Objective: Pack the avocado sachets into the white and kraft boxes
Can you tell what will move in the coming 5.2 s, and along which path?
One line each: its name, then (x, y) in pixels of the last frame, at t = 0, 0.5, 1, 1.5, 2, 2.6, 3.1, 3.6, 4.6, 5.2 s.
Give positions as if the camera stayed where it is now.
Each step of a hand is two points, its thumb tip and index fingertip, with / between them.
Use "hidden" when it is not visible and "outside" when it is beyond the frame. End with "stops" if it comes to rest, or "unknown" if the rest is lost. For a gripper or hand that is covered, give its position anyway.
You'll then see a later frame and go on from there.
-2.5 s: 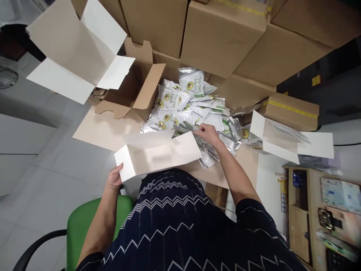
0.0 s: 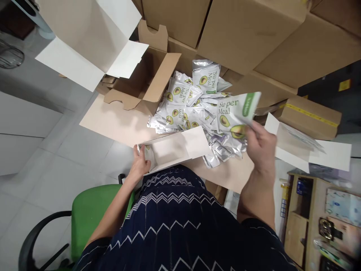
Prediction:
bunch of avocado sachets: (237, 115) (157, 144) (148, 153) (151, 154) (151, 154) (148, 154) hidden hidden hidden hidden
bunch of avocado sachets: hidden hidden hidden hidden (227, 119) (158, 149) (153, 153) (154, 153) (149, 154) hidden
bunch of avocado sachets: hidden hidden hidden (195, 118) (195, 118) (195, 118) (196, 118) (196, 118) (161, 155) (160, 154)
left hand: (150, 162)/(143, 145) (158, 167)/(143, 145) (155, 159)/(142, 145) (156, 161)/(144, 145) (152, 162)/(144, 144) (148, 157)/(140, 143) (154, 156)/(142, 144) (152, 156)/(141, 144) (152, 157)/(146, 146) (154, 159)/(144, 145)
right hand: (243, 129)/(237, 124) (166, 149)/(159, 150) (156, 171)/(151, 167) (205, 124)/(215, 116) (227, 126)/(225, 123) (159, 149)/(154, 147) (189, 114)/(186, 115) (195, 125)/(202, 119) (151, 148)/(151, 148) (175, 130)/(172, 132)

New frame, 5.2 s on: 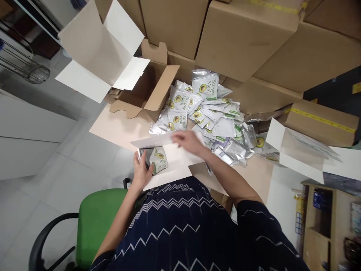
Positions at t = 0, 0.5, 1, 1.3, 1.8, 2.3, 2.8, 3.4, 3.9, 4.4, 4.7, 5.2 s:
bunch of avocado sachets: hidden hidden hidden (221, 119) (182, 152) (167, 156) (169, 156) (170, 156) hidden hidden hidden hidden
bunch of avocado sachets: hidden hidden hidden hidden hidden hidden hidden (225, 131) (176, 152) stops
bunch of avocado sachets: hidden hidden hidden hidden hidden hidden (178, 120) (178, 120) (178, 120) (178, 120) (178, 120) (204, 102)
left hand: (154, 164)/(145, 151) (152, 165)/(147, 152) (157, 164)/(150, 152) (159, 165)/(153, 154) (163, 166)/(166, 159) (162, 164)/(168, 155) (165, 163)/(169, 159) (165, 163)/(169, 159) (167, 162)/(169, 155) (168, 164)/(172, 159) stops
right hand: (173, 137)/(170, 138) (188, 144)/(187, 139) (200, 132)/(198, 137) (230, 120)/(225, 126) (192, 154)/(194, 163) unknown

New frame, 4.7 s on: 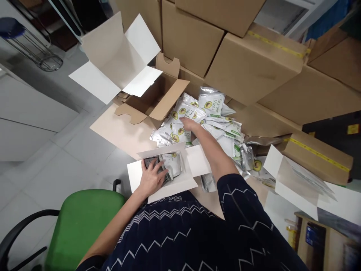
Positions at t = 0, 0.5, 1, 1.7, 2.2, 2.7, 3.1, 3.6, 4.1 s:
bunch of avocado sachets: (180, 131) (209, 120) (216, 158) (173, 165) (176, 164) (175, 164) (176, 165) hidden hidden
bunch of avocado sachets: hidden hidden (179, 128) (179, 128) (179, 127) (174, 128) (210, 118) (176, 168) (179, 167)
right hand: (183, 128)/(180, 122) (215, 119)/(214, 113) (230, 157)/(226, 155) (171, 166)/(174, 162) (189, 132)/(192, 133) (181, 131)/(185, 132) (217, 116)/(214, 115) (188, 163)/(185, 166) (169, 159)/(173, 154)

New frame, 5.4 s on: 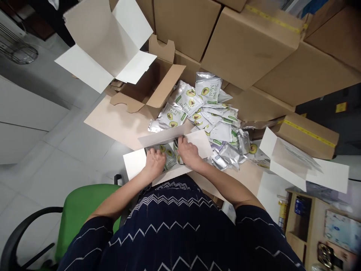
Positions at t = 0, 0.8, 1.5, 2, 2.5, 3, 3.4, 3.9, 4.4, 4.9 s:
bunch of avocado sachets: (173, 117) (173, 117) (172, 116) (190, 92) (172, 135) (163, 156) (164, 155) hidden hidden hidden
left hand: (162, 159)/(162, 159) (176, 156)/(173, 147) (177, 160)/(173, 148) (182, 168)/(175, 154) (185, 179)/(180, 174) (180, 174)/(174, 176) (173, 181)/(175, 175) (169, 177)/(169, 167) unknown
right hand: (179, 148)/(180, 138) (186, 137)/(185, 133) (174, 122)/(181, 113) (208, 101)/(200, 100) unknown

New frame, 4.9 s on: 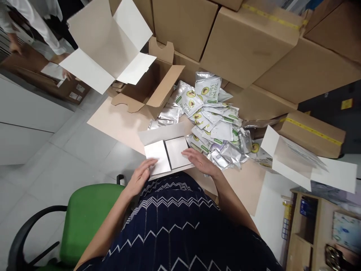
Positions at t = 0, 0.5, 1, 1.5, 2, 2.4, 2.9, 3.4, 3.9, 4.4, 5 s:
white Super Meal box: (168, 154) (167, 154) (168, 156) (168, 155) (166, 157) (175, 160) (275, 205) (291, 192) (283, 194) stops
white Super Meal box: (294, 159) (294, 159) (294, 159) (294, 159) (294, 159) (294, 159) (294, 159) (294, 159) (304, 158) (292, 147) (158, 152)
left hand: (149, 170)/(156, 162) (156, 162)/(149, 152) (153, 160)/(145, 145) (154, 163)/(149, 152) (153, 163)/(150, 154) (154, 172)/(150, 153) (249, 198)/(241, 176) (268, 188)/(262, 173) (237, 173)/(237, 170) (225, 172)/(223, 156) (141, 142)/(139, 142)
right hand: (187, 157)/(181, 154) (185, 155)/(186, 147) (184, 147)/(182, 135) (184, 153)/(187, 146) (183, 153)/(181, 145) (201, 160)/(203, 147) (293, 218)/(283, 214) (309, 195)/(317, 201) (276, 157)/(274, 158) (241, 158)/(236, 159) (138, 178)/(146, 174)

